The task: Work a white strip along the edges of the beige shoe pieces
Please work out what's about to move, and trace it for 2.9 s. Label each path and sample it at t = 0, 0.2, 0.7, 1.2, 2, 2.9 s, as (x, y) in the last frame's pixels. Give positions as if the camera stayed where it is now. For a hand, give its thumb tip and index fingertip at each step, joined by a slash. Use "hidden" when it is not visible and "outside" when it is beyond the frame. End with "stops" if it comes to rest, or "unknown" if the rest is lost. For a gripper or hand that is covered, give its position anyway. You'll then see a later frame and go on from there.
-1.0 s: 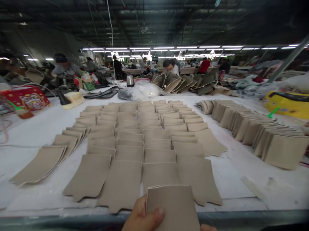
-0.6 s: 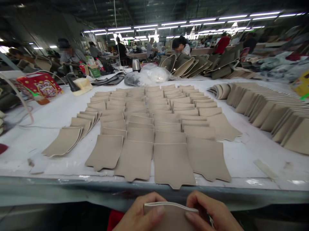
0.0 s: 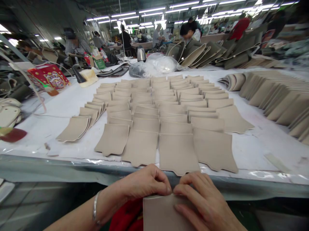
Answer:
beige shoe piece with tab: (165, 215) (163, 217) (166, 226) (165, 229) outside outside
left hand: (168, 193)/(170, 201) (167, 195)/(168, 201) (165, 199)/(169, 207) (173, 197)/(171, 208) (164, 223)/(169, 219) (171, 224)/outside
right hand: (182, 197)/(176, 197) (175, 196)/(173, 199) (173, 201)/(177, 205) (190, 223)/outside (187, 216)/(184, 230) (191, 217)/outside

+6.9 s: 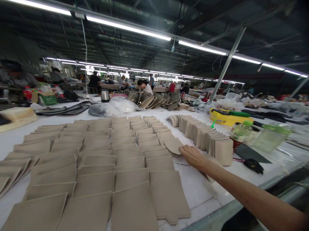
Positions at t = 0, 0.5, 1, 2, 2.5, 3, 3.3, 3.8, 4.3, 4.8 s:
beige shoe piece with tab: (174, 146) (146, 209) outside outside outside outside outside outside outside outside
right hand: (181, 154)/(181, 152) (192, 211)/(171, 195) outside outside outside unknown

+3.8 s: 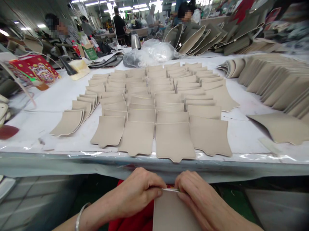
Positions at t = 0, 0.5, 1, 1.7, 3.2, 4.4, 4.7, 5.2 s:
beige shoe piece with tab: (171, 212) (177, 216) (183, 214) (188, 214) (184, 212) (190, 214) (190, 215) (192, 216)
left hand: (159, 193)/(164, 205) (176, 195)/(175, 206) (176, 193)/(180, 204) (184, 195)/(186, 207) (179, 195)/(182, 198) (175, 187)/(183, 192) (180, 188)/(185, 195) (178, 190)/(186, 188)
right hand: (182, 188)/(179, 200) (184, 192)/(184, 204) (186, 199)/(185, 196) (194, 197)/(202, 204) (193, 188)/(201, 198) (186, 188)/(187, 199) stops

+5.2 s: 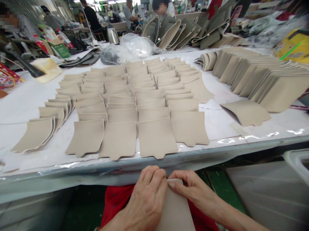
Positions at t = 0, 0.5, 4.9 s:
beige shoe piece with tab: (175, 209) (171, 207) (246, 109)
left hand: (161, 186)/(169, 182) (149, 181)/(158, 187) unknown
right hand: (168, 182)/(170, 192) (168, 181)/(170, 191) (206, 78)/(208, 79)

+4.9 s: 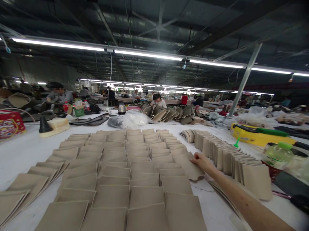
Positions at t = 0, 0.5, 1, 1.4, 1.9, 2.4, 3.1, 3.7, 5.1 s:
beige shoe piece with tab: (189, 166) (192, 208) outside outside hidden hidden hidden hidden hidden
right hand: (190, 154)/(192, 155) (199, 187)/(193, 187) outside outside outside outside unknown

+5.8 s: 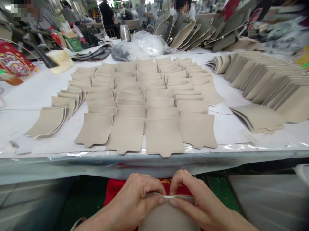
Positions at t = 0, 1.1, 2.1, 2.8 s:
beige shoe piece with tab: (168, 215) (177, 216) (174, 218) (163, 206)
left hand: (165, 198)/(165, 206) (172, 200)/(172, 213) (172, 201)/(173, 212) (159, 199)/(158, 213)
right hand: (174, 196)/(175, 199) (183, 204)/(188, 205) (178, 202)/(177, 206) (172, 206)/(180, 219)

